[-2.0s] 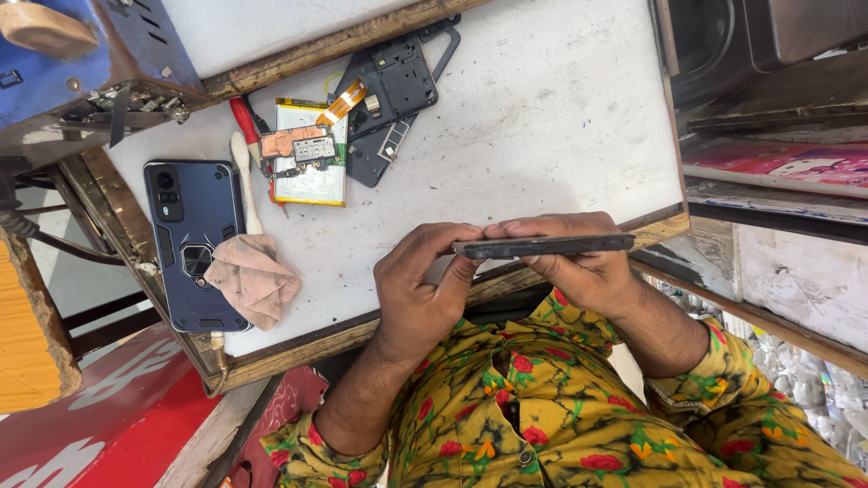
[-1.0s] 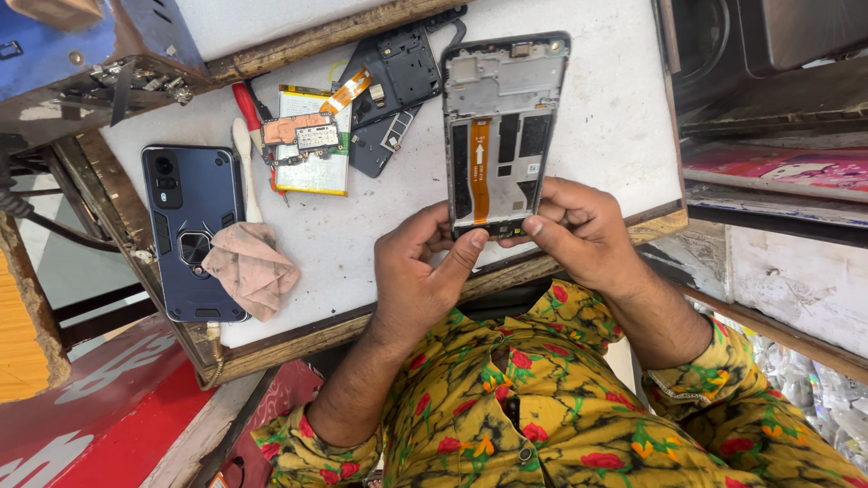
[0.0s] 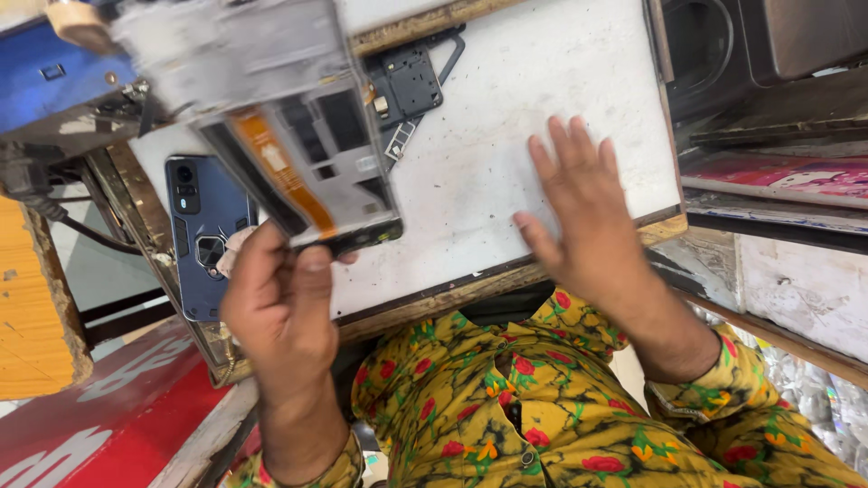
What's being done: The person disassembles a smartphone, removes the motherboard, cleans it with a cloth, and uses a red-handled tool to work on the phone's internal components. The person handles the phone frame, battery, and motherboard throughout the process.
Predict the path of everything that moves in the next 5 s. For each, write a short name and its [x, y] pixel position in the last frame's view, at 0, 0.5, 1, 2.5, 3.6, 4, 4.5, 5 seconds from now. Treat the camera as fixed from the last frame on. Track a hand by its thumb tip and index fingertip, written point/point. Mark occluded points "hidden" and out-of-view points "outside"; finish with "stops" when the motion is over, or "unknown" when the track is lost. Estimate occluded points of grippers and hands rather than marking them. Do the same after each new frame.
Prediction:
phone frame with orange ribbon: [285, 129] [302, 170] [329, 159] [514, 154] [502, 146] [502, 147] [493, 160] [490, 159]
left hand: [323, 250]/[315, 215] [329, 282]/[325, 246] [343, 267]/[346, 233] [446, 247]/[455, 208] [471, 255]/[473, 214] [517, 243]/[484, 214] [490, 264]/[479, 221] [507, 258]/[505, 215]
right hand: [517, 220]/[535, 138] [409, 255]/[410, 158] [429, 258]/[415, 192] [502, 260]/[492, 225] [513, 242]/[504, 221] [527, 233]/[513, 209] [569, 207]/[540, 187] [549, 229]/[521, 199]

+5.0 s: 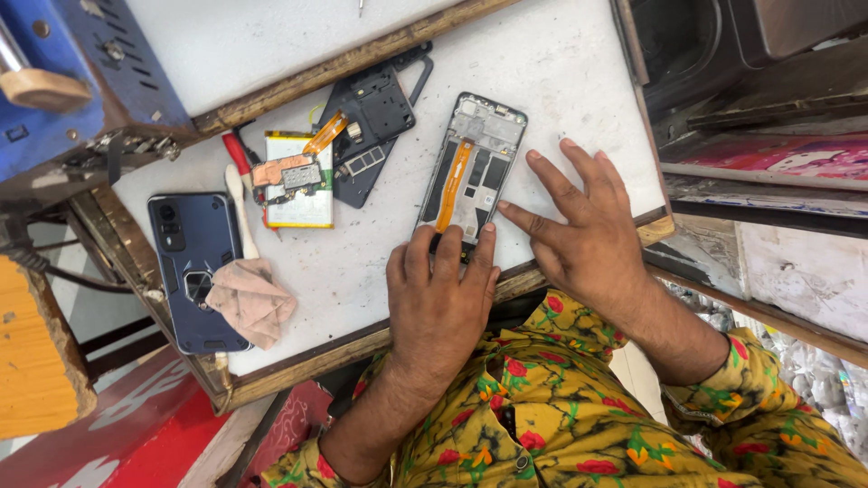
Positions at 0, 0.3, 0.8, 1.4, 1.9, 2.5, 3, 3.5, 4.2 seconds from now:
phone frame with orange ribbon: [471, 174] [471, 173] [470, 172] [472, 175] [472, 172] [471, 173] [456, 206] stops
small motherboard with copper patch: [287, 175] [287, 175] [287, 175] [287, 175] [287, 175] [287, 175] [287, 175] [293, 165] [437, 213]
left hand: [495, 272]/[488, 230] [495, 271]/[488, 231] [495, 270]/[487, 230] [495, 271]/[488, 229] [493, 270]/[489, 228] [479, 261]/[485, 231] [389, 242]/[370, 204] [279, 207]/[270, 166] [402, 214]/[404, 189]
right hand: [536, 238]/[505, 211] [534, 233]/[507, 200] [539, 221]/[512, 182] [547, 201]/[519, 164] [545, 210]/[514, 180] [541, 214]/[518, 189] [570, 166]/[588, 161] [570, 166]/[585, 166] [464, 220]/[442, 173]

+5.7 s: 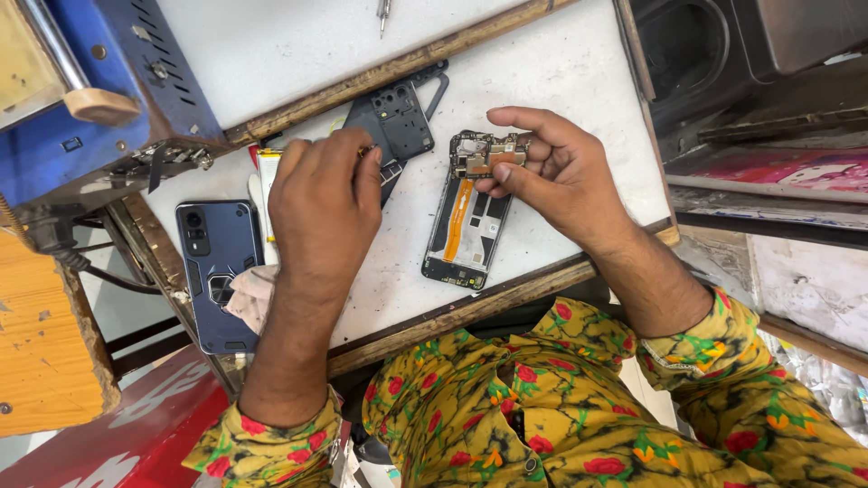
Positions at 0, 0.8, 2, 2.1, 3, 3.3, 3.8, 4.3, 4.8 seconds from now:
small motherboard with copper patch: [490, 155] [501, 159] [485, 184] [485, 184] [490, 187] [485, 185] [487, 189] [481, 189] [478, 188]
pink cloth: [252, 296] [252, 296] [252, 296] [252, 296] [252, 296] [252, 296] [252, 296] [308, 308] [457, 249]
left hand: [376, 155]/[364, 143] [399, 168]/[398, 159] [463, 194]/[459, 169] [463, 195]/[465, 175] [461, 194]/[461, 178] [453, 186]/[454, 172] [349, 203]/[328, 163] [306, 318]/[281, 336] [454, 223]/[451, 206]
right hand: [502, 170]/[492, 119] [506, 171]/[509, 135] [491, 194]/[487, 179] [491, 194]/[487, 181] [492, 200]/[482, 181] [487, 201]/[474, 171] [496, 191]/[480, 163] [490, 196]/[471, 166] [481, 198]/[462, 174]

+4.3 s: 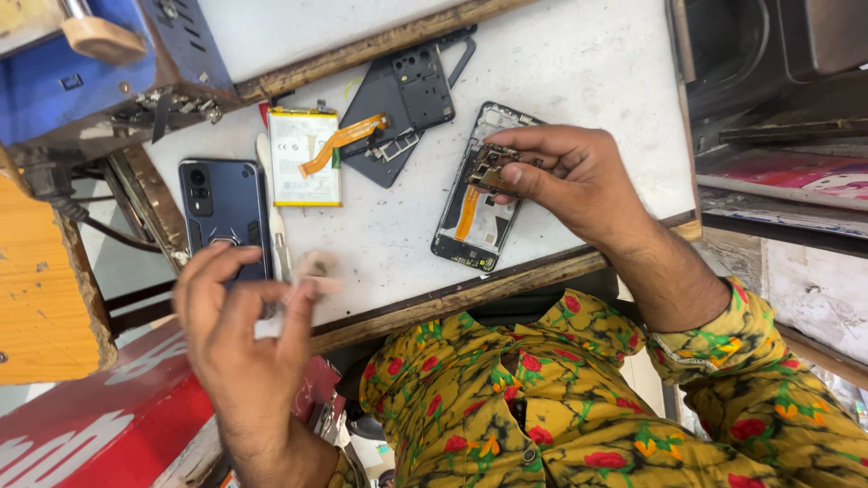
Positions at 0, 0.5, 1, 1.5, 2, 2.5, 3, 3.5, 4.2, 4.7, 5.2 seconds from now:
small motherboard with copper patch: [499, 167] [496, 166] [501, 162] [509, 166] [512, 172] [512, 172] [513, 170] [509, 180] [516, 159] [534, 111] [545, 98]
pink cloth: [312, 278] [474, 229] [468, 186] [471, 196] [465, 191] [461, 192] [464, 194] [423, 219] [275, 260] [253, 293] [253, 293]
left hand: [309, 289]/[282, 305] [469, 200]/[468, 182] [476, 174]/[461, 149] [481, 176]/[467, 160] [480, 177]/[466, 161] [481, 181]/[470, 160] [484, 185]/[472, 161] [436, 212]/[432, 185] [296, 270]/[267, 242] [368, 234]/[353, 217] [441, 250]/[433, 218]
right hand: [507, 175]/[490, 142] [498, 176]/[480, 150] [499, 178]/[487, 159] [498, 180]/[488, 168] [496, 184]/[488, 170] [499, 184]/[491, 173] [500, 185]/[491, 175] [504, 178]/[490, 173] [521, 161]/[495, 127] [557, 127]/[566, 56] [544, 122]/[589, 55]

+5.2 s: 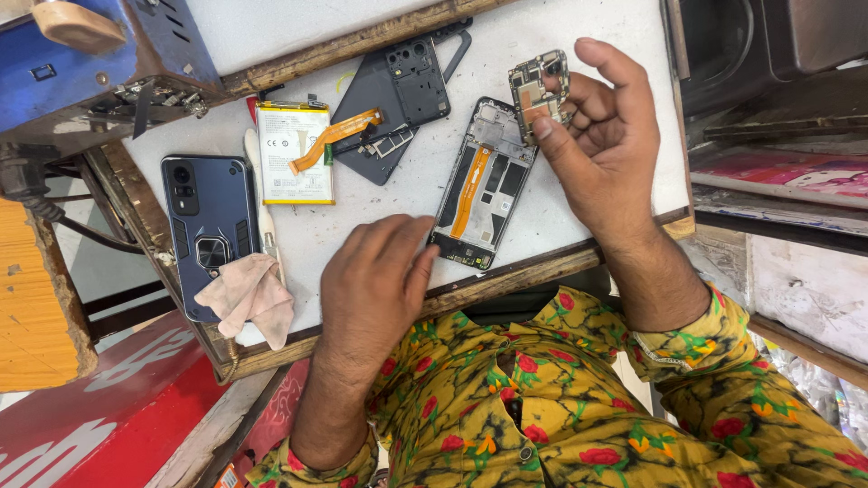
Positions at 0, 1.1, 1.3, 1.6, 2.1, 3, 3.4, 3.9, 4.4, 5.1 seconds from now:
phone frame with orange ribbon: [484, 184] [484, 184] [498, 175] [491, 163] [500, 162] [514, 171] [512, 167] [510, 167] [510, 172] [518, 173]
small motherboard with copper patch: [541, 95] [478, 240] [447, 221] [412, 218] [421, 232] [424, 232] [425, 234] [424, 230] [416, 229] [413, 232]
left hand: [435, 249]/[428, 216] [466, 271]/[456, 214] [434, 253]/[413, 203] [412, 253]/[377, 203] [414, 248]/[390, 237] [404, 241]/[393, 218] [432, 273]/[404, 222] [432, 261]/[402, 213] [429, 261]/[394, 214] [427, 277]/[396, 202]
right hand: [539, 120]/[585, 53] [495, 241]/[475, 159] [490, 231]/[484, 168] [483, 250]/[448, 200] [563, 225]/[541, 158] [551, 223]/[544, 163] [492, 239]/[474, 194] [498, 221]/[486, 193] [504, 218]/[495, 153] [592, 182]/[598, 147]

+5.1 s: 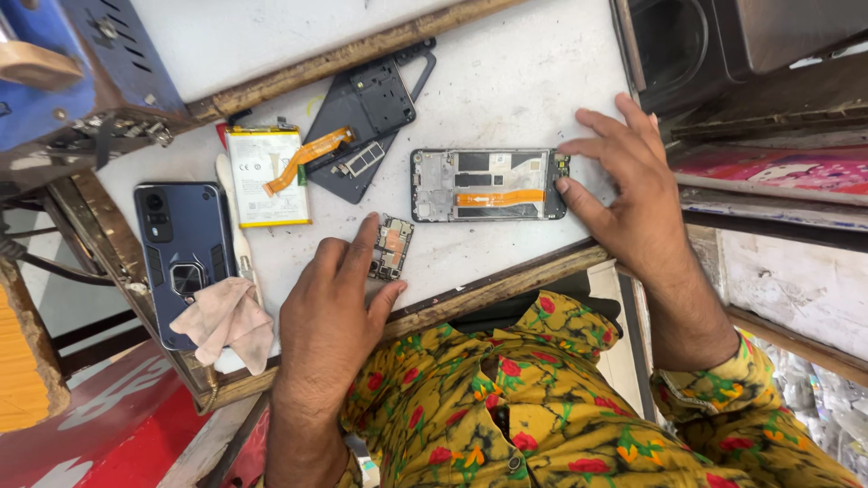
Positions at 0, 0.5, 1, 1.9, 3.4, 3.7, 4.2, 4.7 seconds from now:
phone frame with orange ribbon: [490, 184] [493, 180] [492, 182] [476, 167] stops
small motherboard with copper patch: [391, 247] [391, 244] [382, 246] [340, 180] stops
white battery with yellow edges: [269, 178] [269, 178] [269, 178] [269, 178] [269, 178] [274, 165] [283, 153] [291, 143]
left hand: [407, 291]/[371, 218] [408, 283]/[379, 203] [402, 280]/[365, 211] [479, 268]/[467, 217] [266, 263]/[235, 258] [281, 222]/[258, 226] [251, 227]/[221, 224] [259, 190]/[226, 173]
right hand: [563, 190]/[565, 156] [567, 187]/[561, 163] [552, 228]/[552, 165] [504, 261]/[511, 210] [508, 251]/[499, 221] [510, 246]/[503, 218] [513, 242]/[506, 218] [515, 241]/[509, 218]

